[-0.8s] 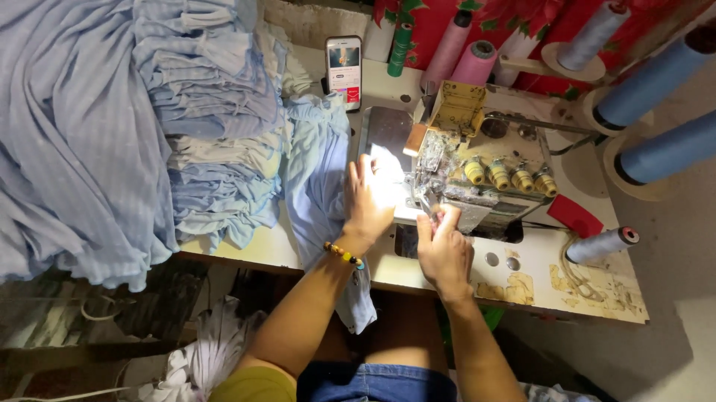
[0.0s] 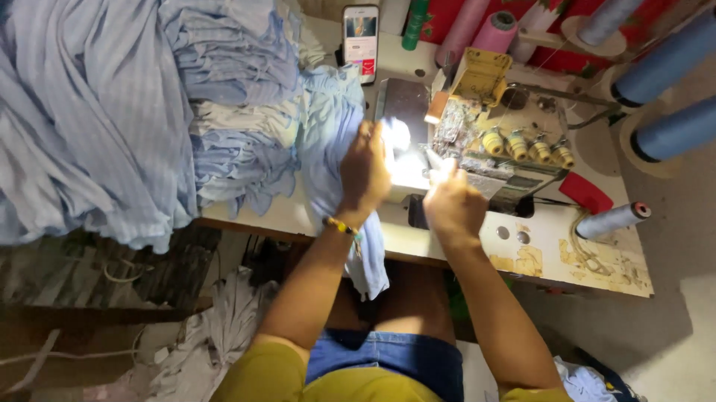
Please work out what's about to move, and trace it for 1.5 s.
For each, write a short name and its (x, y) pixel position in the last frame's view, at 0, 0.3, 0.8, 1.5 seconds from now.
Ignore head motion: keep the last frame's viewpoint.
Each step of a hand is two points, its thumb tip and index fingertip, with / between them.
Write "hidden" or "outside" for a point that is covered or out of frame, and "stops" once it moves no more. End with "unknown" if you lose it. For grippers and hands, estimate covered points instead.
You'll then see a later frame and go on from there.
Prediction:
light blue fabric piece: (329, 162) (343, 186) (336, 178) (337, 162)
small metal thread snips: (434, 161) (392, 267) (431, 278) hidden
left hand: (381, 134)/(379, 128) (343, 125)/(335, 98) (408, 311)/(385, 272) (416, 168)/(403, 167)
right hand: (433, 183)/(450, 178) (389, 268)/(402, 278) (402, 275)/(412, 268) (429, 228)/(421, 231)

